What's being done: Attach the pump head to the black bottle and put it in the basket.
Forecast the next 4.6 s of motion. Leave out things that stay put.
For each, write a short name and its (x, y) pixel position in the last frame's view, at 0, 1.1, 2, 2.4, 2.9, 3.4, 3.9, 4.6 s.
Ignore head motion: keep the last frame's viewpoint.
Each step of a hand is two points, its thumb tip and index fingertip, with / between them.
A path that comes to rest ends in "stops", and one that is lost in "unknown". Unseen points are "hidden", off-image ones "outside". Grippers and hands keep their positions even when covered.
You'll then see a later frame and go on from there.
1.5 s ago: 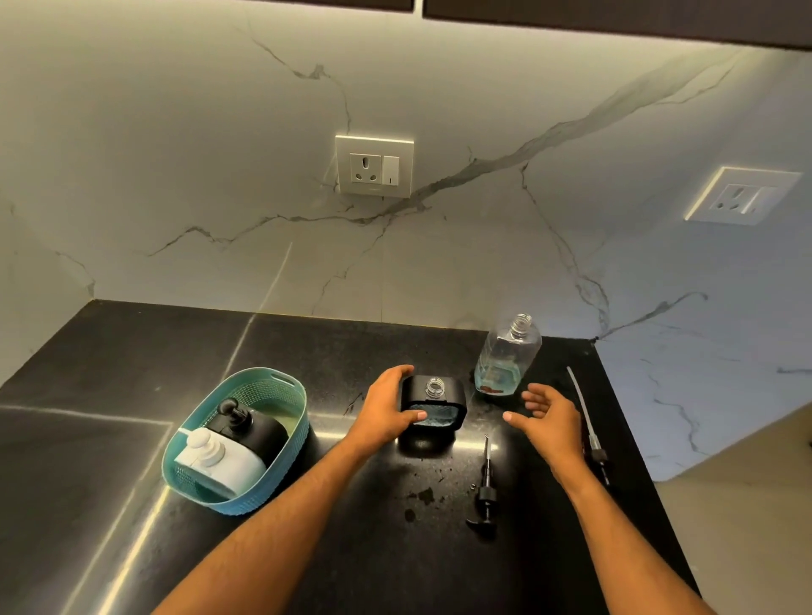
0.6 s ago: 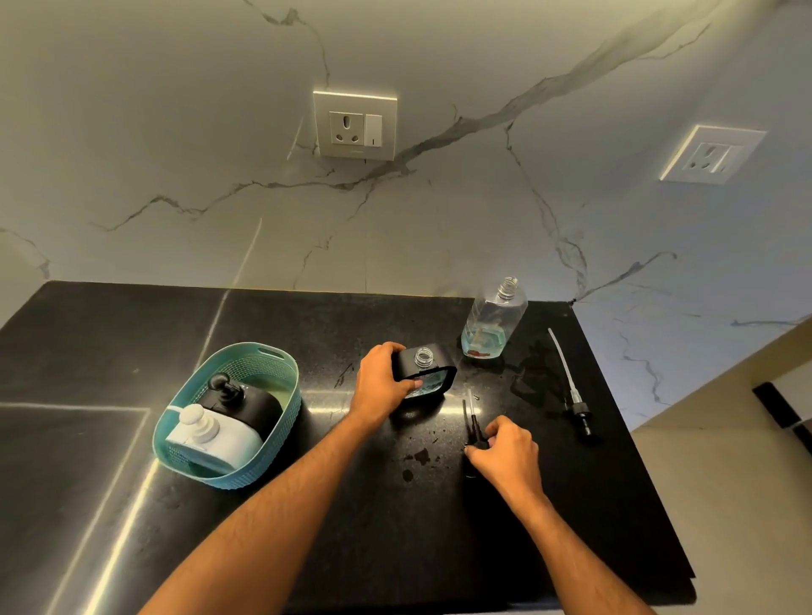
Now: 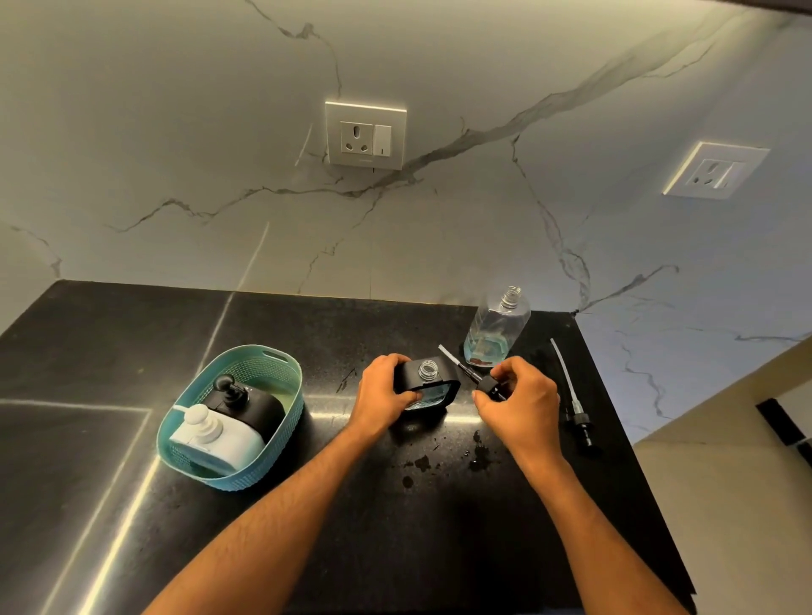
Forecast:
black square bottle with clear window: (428, 383) (426, 412) (417, 413) (416, 409) stops
black pump head with short tube: (483, 382) (439, 388) (432, 390) (432, 387) (434, 383) (438, 379) (433, 387) (436, 379)
left hand: (420, 396)/(411, 365) (428, 423)/(419, 388) (425, 425)/(414, 388) (423, 422)/(412, 386) (424, 418)/(414, 381) (424, 417)/(416, 380) (425, 418)/(417, 380) (420, 413)/(414, 378)
right hand: (475, 395)/(491, 380) (442, 406)/(433, 385) (419, 401)/(429, 381) (420, 402)/(427, 381) (416, 399)/(431, 377) (425, 397)/(435, 369) (424, 401)/(418, 378) (419, 389)/(436, 371)

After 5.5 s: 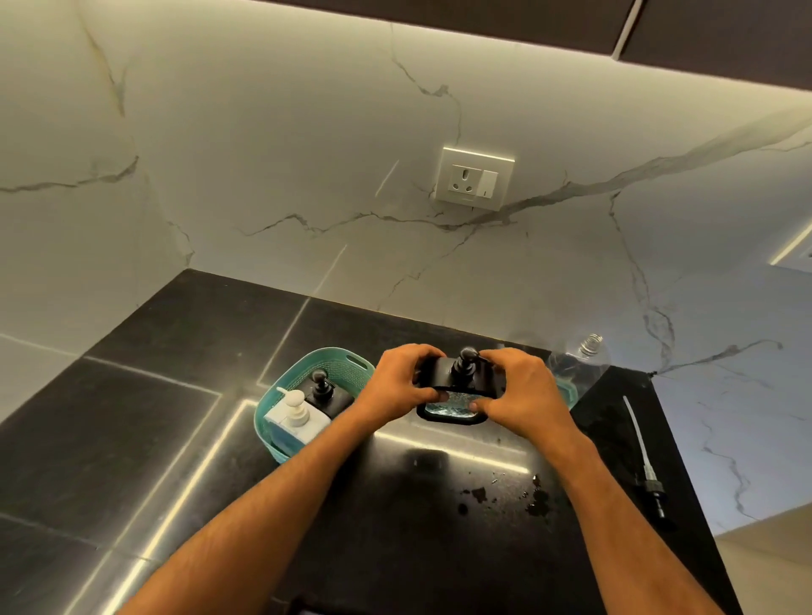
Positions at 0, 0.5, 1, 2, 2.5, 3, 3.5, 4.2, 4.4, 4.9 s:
black square bottle with clear window: (454, 388) (399, 349) (351, 344) (343, 370) (344, 372) (343, 372) (340, 370) (344, 375) stops
black pump head with short tube: (466, 364) (409, 314) (357, 311) (344, 357) stops
left hand: (444, 395)/(443, 358) (381, 351)/(389, 312) (330, 342)/(349, 305) (315, 377)/(338, 352) (317, 374)/(335, 351) (315, 372)/(330, 359) (295, 364)/(304, 353) (265, 438)/(235, 418) (282, 449)/(269, 420) (286, 450)/(258, 417)
right hand: (470, 406)/(475, 355) (419, 359)/(419, 328) (355, 353)/(369, 326) (340, 392)/(354, 375) (347, 393)/(357, 370) (351, 394)/(354, 360) (352, 379)/(350, 354) (356, 360)/(353, 351) (356, 364)/(343, 355) (354, 363)/(339, 359)

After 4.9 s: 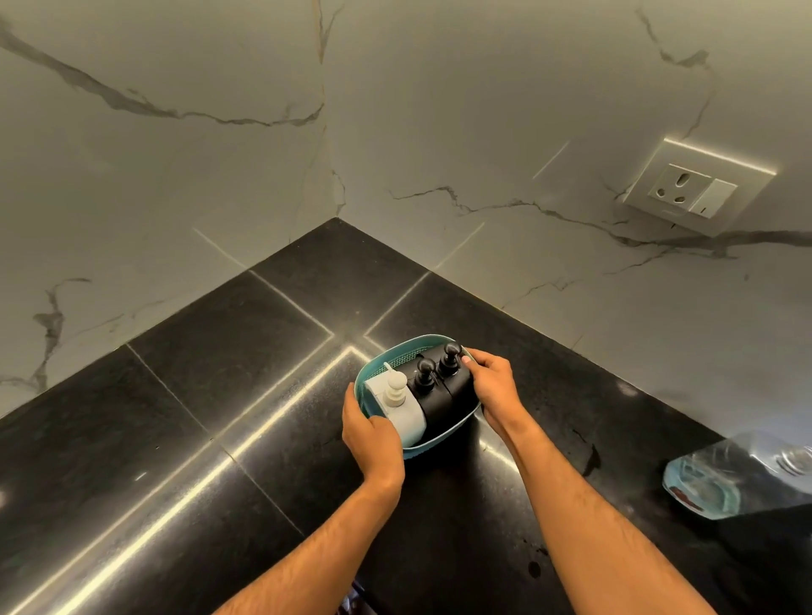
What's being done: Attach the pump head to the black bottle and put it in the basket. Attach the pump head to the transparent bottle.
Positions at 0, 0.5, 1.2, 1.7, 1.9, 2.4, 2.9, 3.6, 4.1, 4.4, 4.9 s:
black square bottle with clear window: (453, 374) (494, 365) (551, 344) (561, 348) (561, 351) (561, 349) stops
black pump head with short tube: (450, 358) (495, 341) (560, 325) (572, 329) (573, 333) (572, 330) (572, 326) stops
teal plastic basket: (419, 396) (454, 366) (517, 335) (530, 337) stops
left hand: (373, 424)/(357, 382) (406, 373)/(421, 333) (475, 318)/(496, 292) (492, 316)/(516, 294) (489, 319)/(515, 296) (494, 317)/(513, 294) (488, 317)/(487, 296) (530, 398)/(524, 373) (661, 457)/(651, 424) (715, 458)/(698, 417) (766, 497)/(762, 450)
right hand: (462, 362)/(449, 353) (509, 354)/(498, 340) (570, 353)/(563, 336) (583, 356)/(581, 341) (582, 359)/(576, 343) (586, 356)/(581, 343) (591, 353)/(580, 348) (656, 444)/(659, 442) (780, 528)/(795, 530) (760, 497)/(809, 491) (748, 494)/(789, 469)

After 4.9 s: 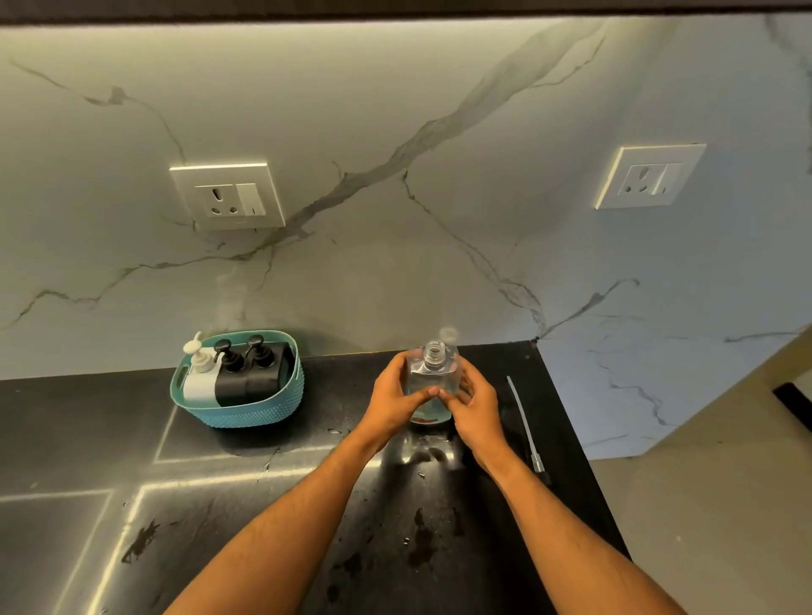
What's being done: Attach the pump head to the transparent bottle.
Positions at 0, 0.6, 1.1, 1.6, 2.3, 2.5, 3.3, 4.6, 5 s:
transparent bottle with blue liquid: (431, 383) (459, 421) (428, 482) (400, 500) stops
black pump head with long white tube: (537, 462) (537, 462) (537, 462) (537, 462) (537, 462) (537, 462) (542, 470) (496, 394) (491, 403)
left hand: (439, 390)/(425, 356) (466, 429)/(450, 388) (437, 495)/(416, 445) (411, 518)/(390, 464) (412, 523)/(393, 463) (411, 521)/(393, 463) (414, 529)/(394, 467) stops
right hand: (436, 394)/(447, 357) (460, 433)/(478, 389) (429, 496)/(447, 446) (403, 518)/(421, 466) (479, 498)/(489, 457) (512, 488)/(526, 458) (532, 485)/(544, 469) (450, 393)/(496, 381) (437, 409)/(483, 405)

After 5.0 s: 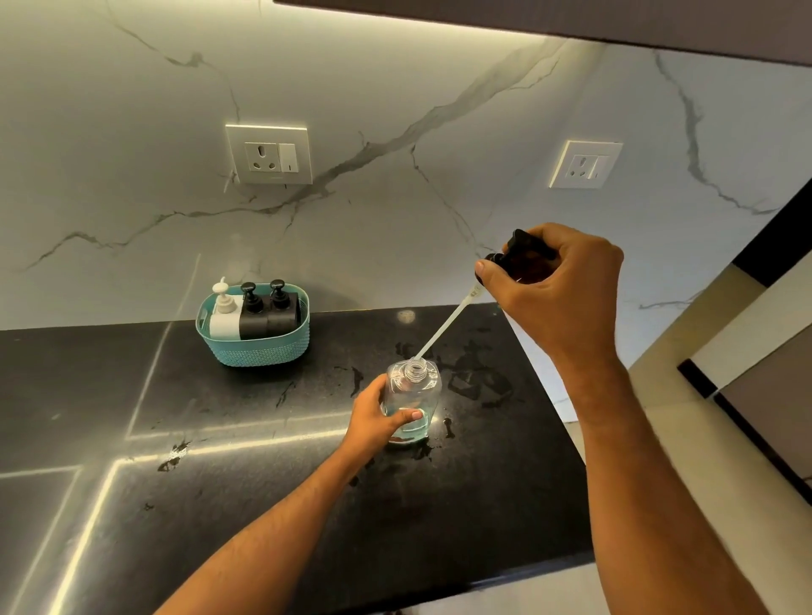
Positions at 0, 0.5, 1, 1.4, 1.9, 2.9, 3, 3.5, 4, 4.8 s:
black pump head with long white tube: (504, 265) (427, 313) (414, 343) (419, 344) stops
right hand: (481, 251)/(506, 251) (415, 321)/(434, 307) (404, 360)/(418, 338) (410, 367)/(416, 337) (408, 374)/(415, 326) (398, 377)/(421, 315) (395, 376)/(426, 312) (394, 378)/(417, 317) (392, 371)/(416, 321) (403, 374)/(410, 338)

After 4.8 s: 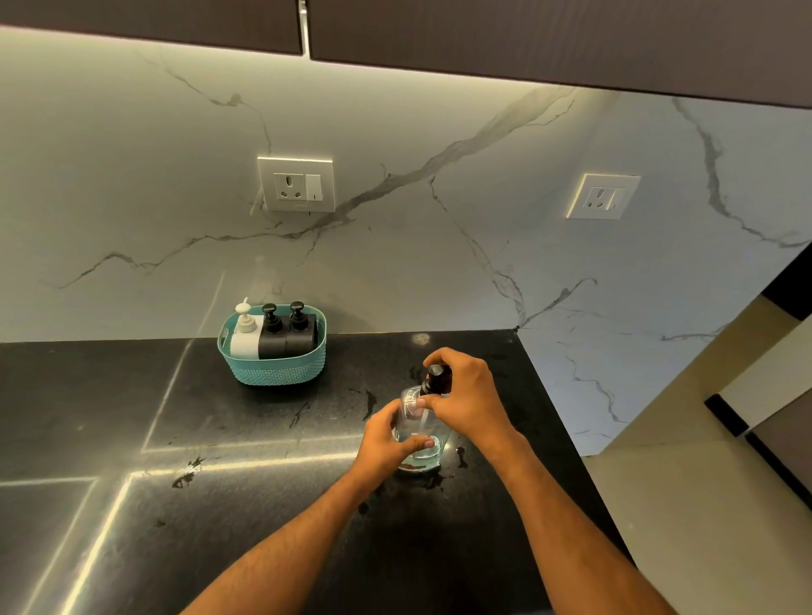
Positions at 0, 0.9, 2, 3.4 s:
transparent bottle with blue liquid: (420, 430) (423, 427) (468, 328) (463, 320)
black pump head with long white tube: (435, 379) (436, 380) (474, 283) (469, 286)
left hand: (434, 442)/(421, 407) (434, 439)/(422, 406) (477, 335)/(462, 312) (464, 329)/(453, 311)
right hand: (416, 400)/(424, 364) (419, 409)/(427, 356) (481, 331)/(483, 306) (475, 325)/(477, 301)

